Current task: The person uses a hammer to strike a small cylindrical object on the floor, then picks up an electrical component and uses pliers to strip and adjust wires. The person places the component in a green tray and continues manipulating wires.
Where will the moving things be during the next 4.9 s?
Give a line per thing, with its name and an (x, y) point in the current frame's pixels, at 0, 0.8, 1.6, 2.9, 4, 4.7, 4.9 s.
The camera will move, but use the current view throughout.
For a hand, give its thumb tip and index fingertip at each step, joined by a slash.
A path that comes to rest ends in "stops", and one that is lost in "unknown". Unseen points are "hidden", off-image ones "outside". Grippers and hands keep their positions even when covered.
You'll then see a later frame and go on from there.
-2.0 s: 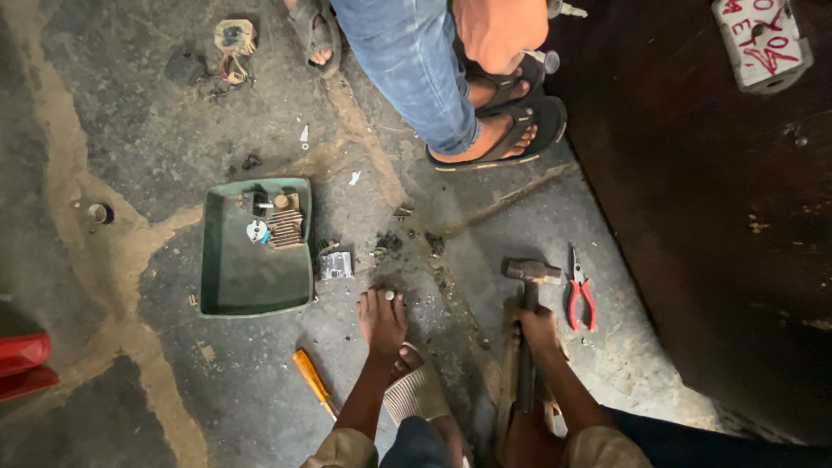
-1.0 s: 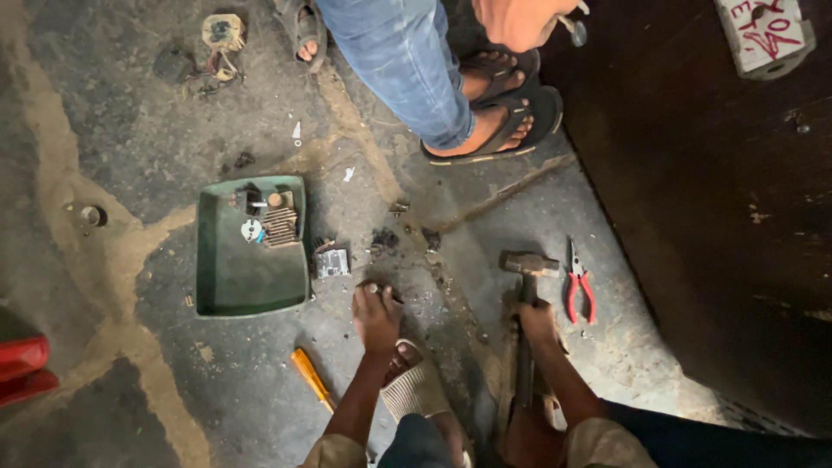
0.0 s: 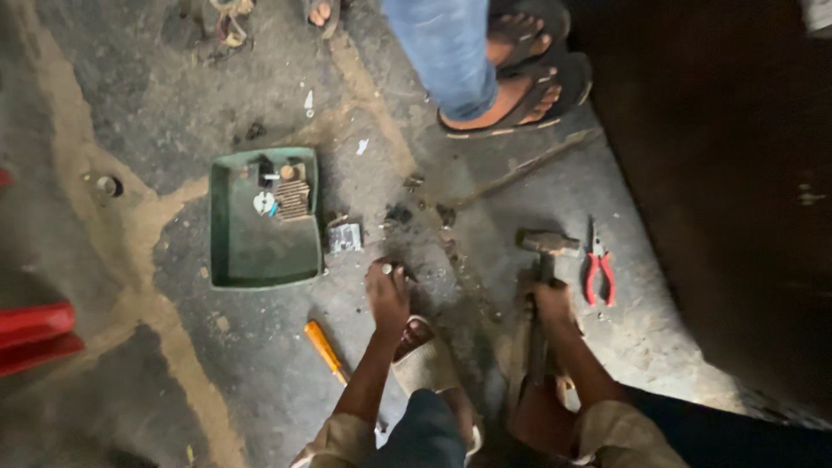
hammer: (543, 282) (542, 284) (541, 286) (488, 260) (490, 268) (548, 284) (545, 286)
left hand: (400, 270)/(390, 265) (405, 277)/(402, 269) (414, 282)/(408, 276) (439, 264)/(430, 250) (436, 268)/(429, 253) (404, 275)/(396, 267) (399, 277)/(392, 268)
right hand: (531, 281)/(528, 283) (530, 287)/(528, 291) (528, 290)/(527, 294) (481, 286)/(492, 265) (492, 296)/(500, 270) (534, 289)/(533, 296) (528, 290)/(530, 297)

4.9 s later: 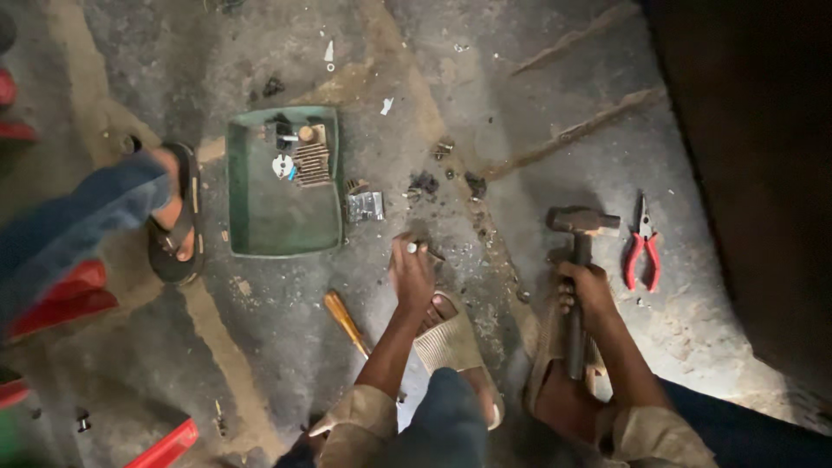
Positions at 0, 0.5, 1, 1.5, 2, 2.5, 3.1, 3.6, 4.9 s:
hammer: (581, 264) (577, 266) (577, 266) (521, 261) (507, 257) (482, 269) (584, 259) (571, 264) (570, 264)
left hand: (424, 247)/(417, 238) (434, 257)/(426, 248) (437, 256)/(430, 247) (453, 248)/(446, 238) (457, 239)/(450, 218) (460, 243)/(451, 220) (444, 248)/(433, 232) (418, 246)/(410, 236) (440, 257)/(434, 247)
right hand: (561, 267)/(563, 274) (559, 268)/(559, 274) (558, 268)/(560, 275) (521, 283)/(527, 252) (502, 269)/(507, 239) (491, 285)/(492, 261) (571, 267)/(571, 272) (552, 271)/(554, 274) (550, 271)/(550, 275)

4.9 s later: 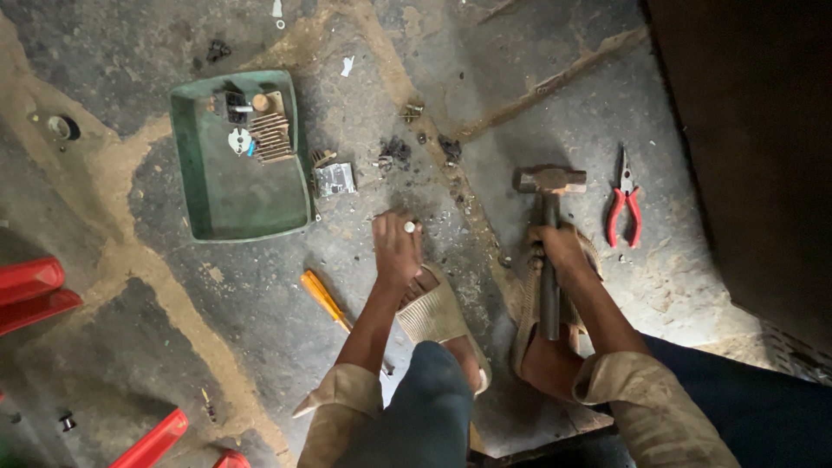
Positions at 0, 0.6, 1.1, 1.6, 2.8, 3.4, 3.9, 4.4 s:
hammer: (551, 224) (552, 223) (477, 203) (498, 193) (554, 230) (549, 232) (504, 186) (543, 198)
left hand: (419, 226)/(412, 216) (423, 225)/(416, 216) (437, 212)/(429, 198) (443, 222)/(435, 197) (410, 217)/(402, 208) (422, 222)/(413, 215) (436, 215)/(424, 197) (448, 248)/(426, 198)
right hand: (531, 232)/(531, 237) (531, 235)/(531, 236) (467, 227)/(474, 201) (503, 222)/(511, 194) (535, 240)/(536, 246) (532, 245)/(535, 248) (493, 222)/(507, 185) (534, 224)/(535, 211)

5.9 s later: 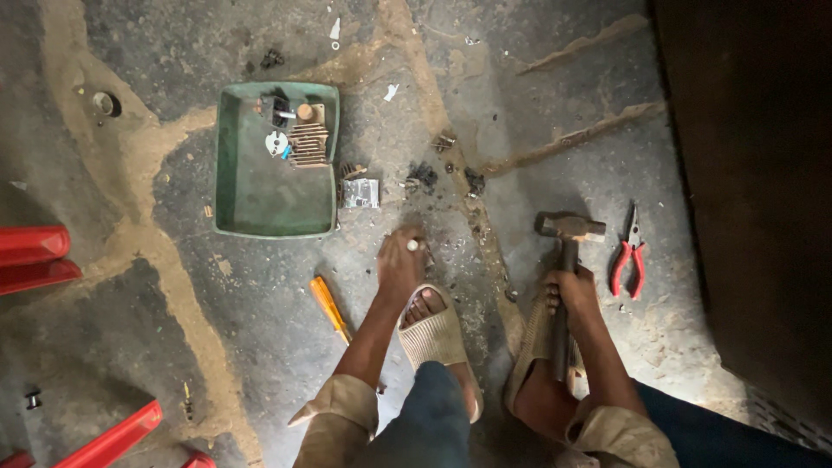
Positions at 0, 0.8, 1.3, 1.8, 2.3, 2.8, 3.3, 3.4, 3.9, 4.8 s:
hammer: (567, 268) (566, 269) (566, 270) (569, 270) (552, 259) (481, 258) (568, 266) (564, 265) (556, 268) (547, 236)
left hand: (422, 247)/(416, 235) (426, 250)/(423, 236) (430, 251)/(426, 238) (431, 251)/(427, 240) (440, 246)/(434, 235) (446, 237)/(444, 220) (442, 244)/(436, 232) (437, 245)/(429, 231) (421, 238)/(411, 228) (444, 240)/(436, 228)
right hand: (550, 277)/(554, 279) (548, 276)/(550, 277) (548, 277)/(551, 279) (549, 277)/(552, 279) (544, 278)/(551, 257) (496, 270)/(500, 231) (553, 273)/(551, 274) (550, 275)/(548, 279) (541, 275)/(542, 268) (521, 258)/(530, 240)

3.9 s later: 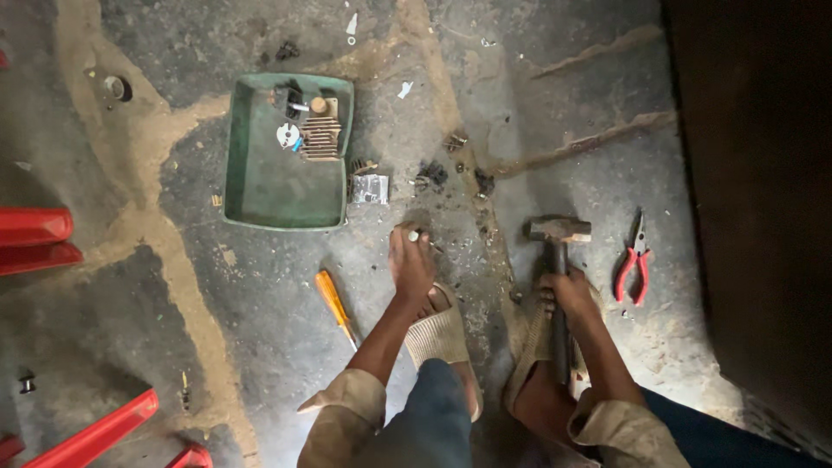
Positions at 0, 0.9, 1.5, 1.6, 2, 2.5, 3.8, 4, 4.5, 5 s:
hammer: (559, 273) (556, 239) (570, 264) (575, 268) (563, 270) (562, 271) (497, 263) (543, 243) (574, 273) (567, 273)
left hand: (426, 237)/(417, 227) (450, 240)/(442, 228) (442, 238)/(435, 226) (429, 229)/(421, 220) (420, 233)/(412, 221) (430, 247)/(426, 235) (456, 241)/(447, 217) (449, 235)/(442, 211) (429, 237)/(425, 225) (427, 240)/(423, 232)
right hand: (544, 279)/(545, 273) (529, 260)/(539, 243) (562, 261)/(559, 262) (558, 269)/(557, 274) (546, 277)/(546, 277) (543, 278)/(547, 277) (492, 271)/(495, 249) (531, 268)/(539, 257) (558, 277)/(556, 279) (551, 279)/(553, 280)

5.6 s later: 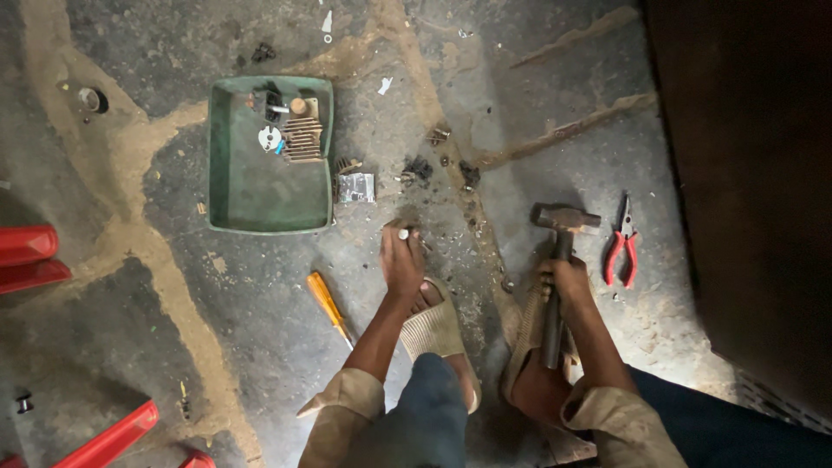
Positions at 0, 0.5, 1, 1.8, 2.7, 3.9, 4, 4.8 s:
hammer: (562, 260) (559, 259) (507, 248) (498, 251) (561, 253) (532, 246) stops
dark cylindrical motor housing: (408, 234) (413, 237) (422, 234) hidden (423, 246) (379, 242) (382, 249) (426, 260)
copper-wound rotor with metal shaft: hidden hidden hidden hidden hidden (476, 270) (475, 270) (428, 222)
left hand: (414, 233)/(410, 224) (429, 239)/(422, 234) (440, 234)/(432, 225) (443, 242)/(438, 224) (466, 266)/(483, 242) (368, 233)/(375, 221) (355, 238)/(375, 227) (428, 267)/(422, 260)
right hand: (543, 265)/(546, 267) (542, 265)/(544, 268) (504, 269)/(516, 239) (492, 271)/(501, 254) (541, 255)/(552, 262) (477, 284)/(486, 261) (474, 280)/(485, 262) (427, 240)/(425, 211)

